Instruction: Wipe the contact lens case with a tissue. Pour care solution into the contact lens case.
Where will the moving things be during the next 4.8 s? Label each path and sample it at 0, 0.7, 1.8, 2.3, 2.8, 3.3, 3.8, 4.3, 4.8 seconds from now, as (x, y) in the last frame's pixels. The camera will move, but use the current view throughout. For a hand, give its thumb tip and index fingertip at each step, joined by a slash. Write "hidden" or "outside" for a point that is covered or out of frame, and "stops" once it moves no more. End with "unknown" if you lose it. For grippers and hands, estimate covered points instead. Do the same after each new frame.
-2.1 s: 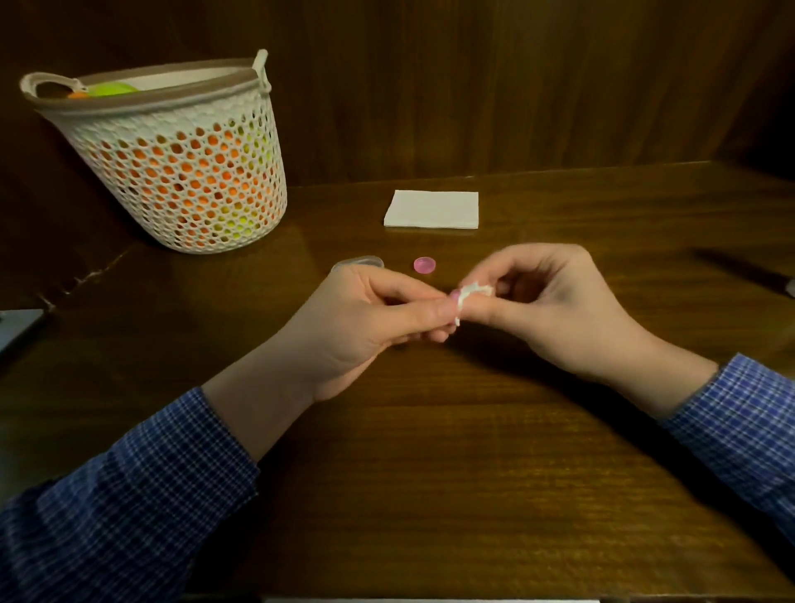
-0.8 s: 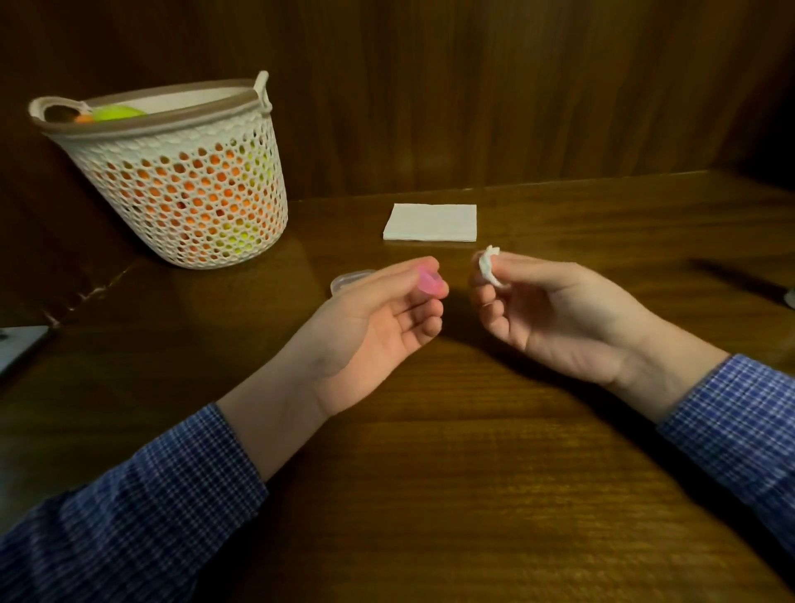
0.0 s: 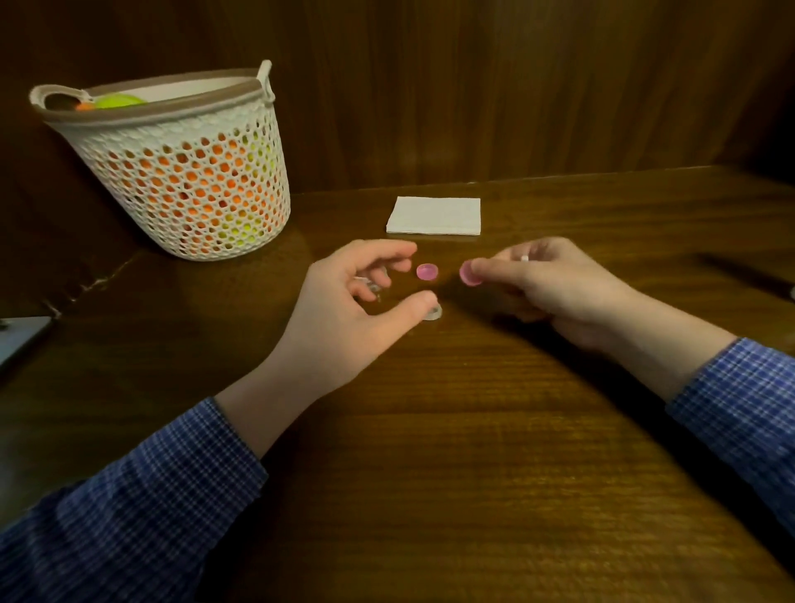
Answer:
pink lens case cap: (471, 272) (454, 273) stops
crumpled white tissue: (524, 259) hidden (359, 224) stops
clear two-well contact lens case: (431, 312) (431, 312) (416, 325) (418, 327) (480, 393) (487, 394) (479, 394) stops
white care solution bottle: outside outside outside outside outside outside (775, 257) (588, 386) (564, 299)
left hand: (424, 296)/(413, 245) (411, 326)/(409, 279) (416, 334)/(422, 320) (417, 333)/(421, 311) (476, 404)/(487, 368) (476, 395)/(473, 339) (434, 328)/(446, 317) (458, 271)/(494, 264) (466, 243)/(486, 229)
right hand: (458, 275)/(475, 289) (443, 259)/(472, 270) (359, 220)/(363, 213) (391, 193)/(391, 184) (675, 336)/(669, 331) outside (731, 250)/(735, 233) (530, 303)/(476, 354) (515, 261)/(484, 296)

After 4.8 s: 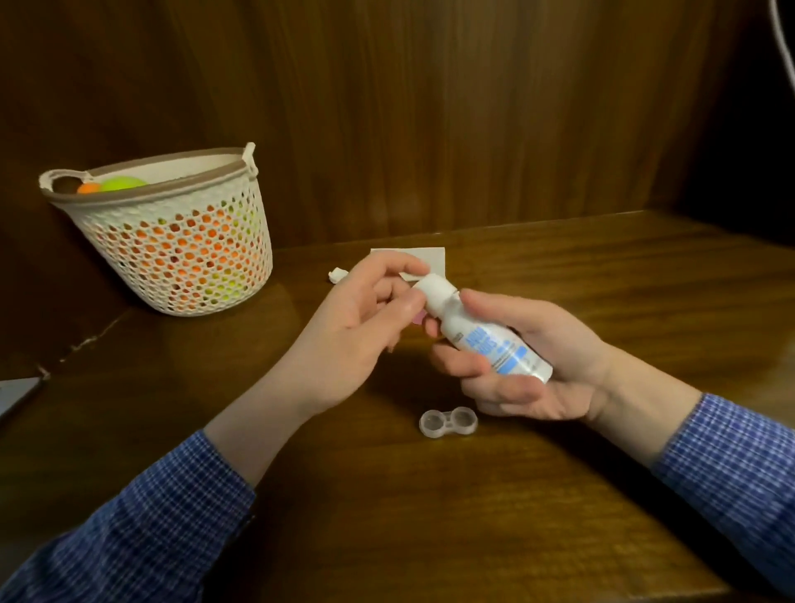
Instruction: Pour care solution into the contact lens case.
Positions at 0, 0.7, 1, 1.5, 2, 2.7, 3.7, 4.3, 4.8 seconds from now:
white care solution bottle: (486, 333) (490, 379) (491, 391) (494, 393) (475, 325) (488, 330) (464, 352) (462, 357) (463, 359)
left hand: (418, 292)/(434, 279) (434, 318)/(461, 310) (444, 326)/(478, 318) (445, 326)/(479, 316) (384, 279)/(412, 277) (444, 426)/(449, 375) (449, 436)/(450, 384) stops
right hand: (452, 305)/(432, 334) (438, 319)/(417, 375) (434, 326)/(441, 389) (435, 322)/(445, 390) (463, 306)/(424, 316) (475, 307)/(472, 323) (447, 349)/(443, 342) (445, 357)/(441, 365) (445, 358)/(444, 368)

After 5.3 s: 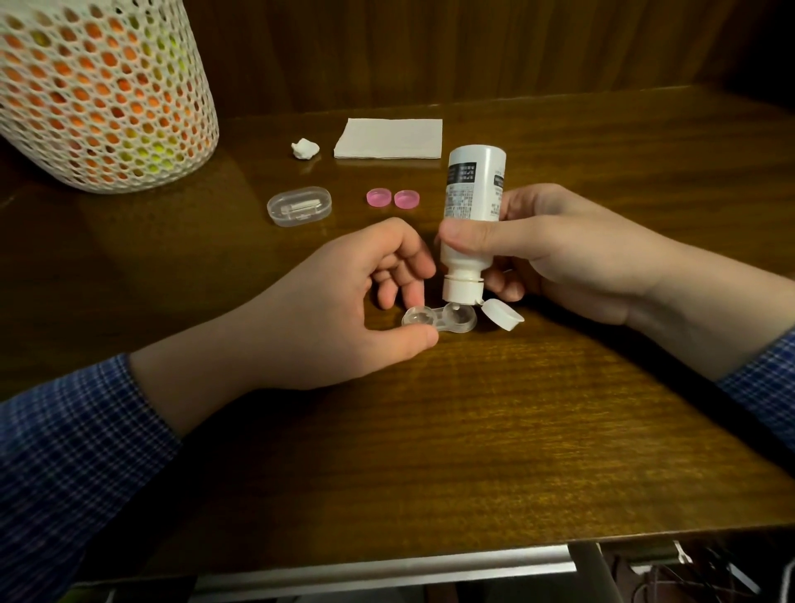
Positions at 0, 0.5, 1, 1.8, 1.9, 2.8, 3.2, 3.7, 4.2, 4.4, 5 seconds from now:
white care solution bottle: (471, 220) (470, 221) (471, 221) (472, 219) (473, 219) (474, 220) (477, 219) (479, 216) (488, 204) (486, 208) (482, 212)
right hand: (443, 232)/(435, 250) (442, 235)/(438, 251) (442, 234)/(441, 254) (442, 232)/(438, 251) (445, 233)/(440, 252) (445, 233)/(442, 249) (446, 230)/(444, 250) (450, 223)/(447, 246) (456, 197)/(452, 224) (454, 199)/(450, 226) (451, 213)/(447, 232)

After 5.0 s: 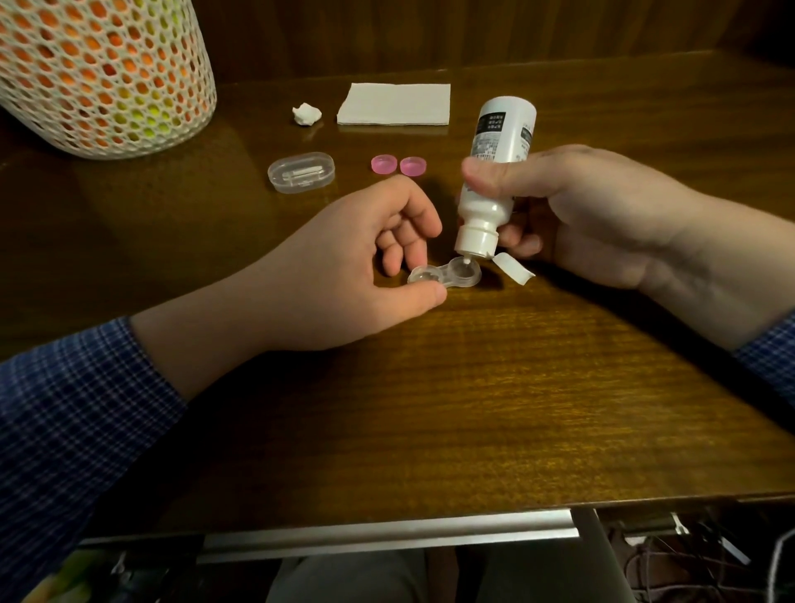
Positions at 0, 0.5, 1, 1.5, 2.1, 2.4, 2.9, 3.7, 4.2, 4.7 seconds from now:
white care solution bottle: (494, 173) (500, 169) (501, 171) (500, 172) (498, 172) (499, 170) (507, 164) (500, 172) (503, 169) (512, 161)
left hand: (446, 293)/(444, 237) (444, 293)/(444, 237) (444, 293)/(444, 237) (445, 294)/(447, 236) (442, 295)/(446, 237) (443, 293)/(446, 234) (443, 285)/(447, 229) (444, 286)/(448, 224) stops
right hand: (462, 173)/(456, 195) (464, 156)/(459, 187) (466, 160)/(462, 186) (465, 159)/(465, 185) (465, 161)/(459, 187) (466, 160)/(462, 185) (473, 141)/(470, 178) (466, 158)/(459, 184) (469, 156)/(461, 182) (473, 137)/(476, 175)

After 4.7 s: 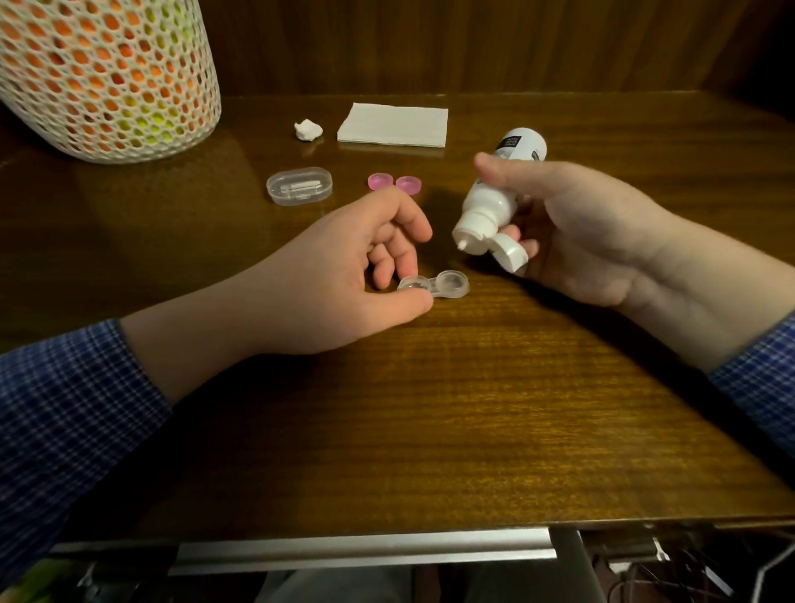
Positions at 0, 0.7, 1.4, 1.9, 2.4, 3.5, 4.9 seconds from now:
clear two-well contact lens case: (434, 286) (436, 293) (459, 289) (458, 289) (457, 286) (451, 284) (451, 282)
white care solution bottle: (502, 187) (508, 185) (517, 179) (496, 196) (497, 193) (501, 189) (507, 190)
left hand: (432, 299)/(436, 240) (449, 332)/(447, 244) (476, 307)/(467, 215) (453, 304)/(462, 227) (453, 300)/(459, 226) (453, 299)/(458, 219) (451, 295)/(454, 217)
right hand: (465, 162)/(468, 197) (472, 160)/(475, 191) (482, 153)/(482, 183) (456, 197)/(459, 220) (463, 196)/(459, 216) (466, 182)/(461, 203) (468, 174)/(471, 197)

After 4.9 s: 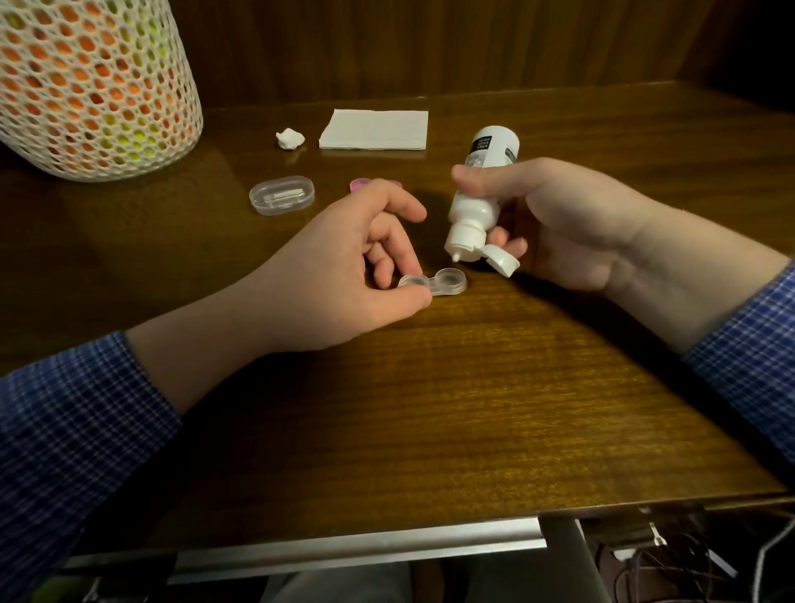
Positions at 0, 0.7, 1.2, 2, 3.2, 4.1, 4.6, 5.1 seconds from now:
right hand: (443, 177)/(448, 199) (436, 195)/(442, 209) (438, 184)/(445, 203) stops

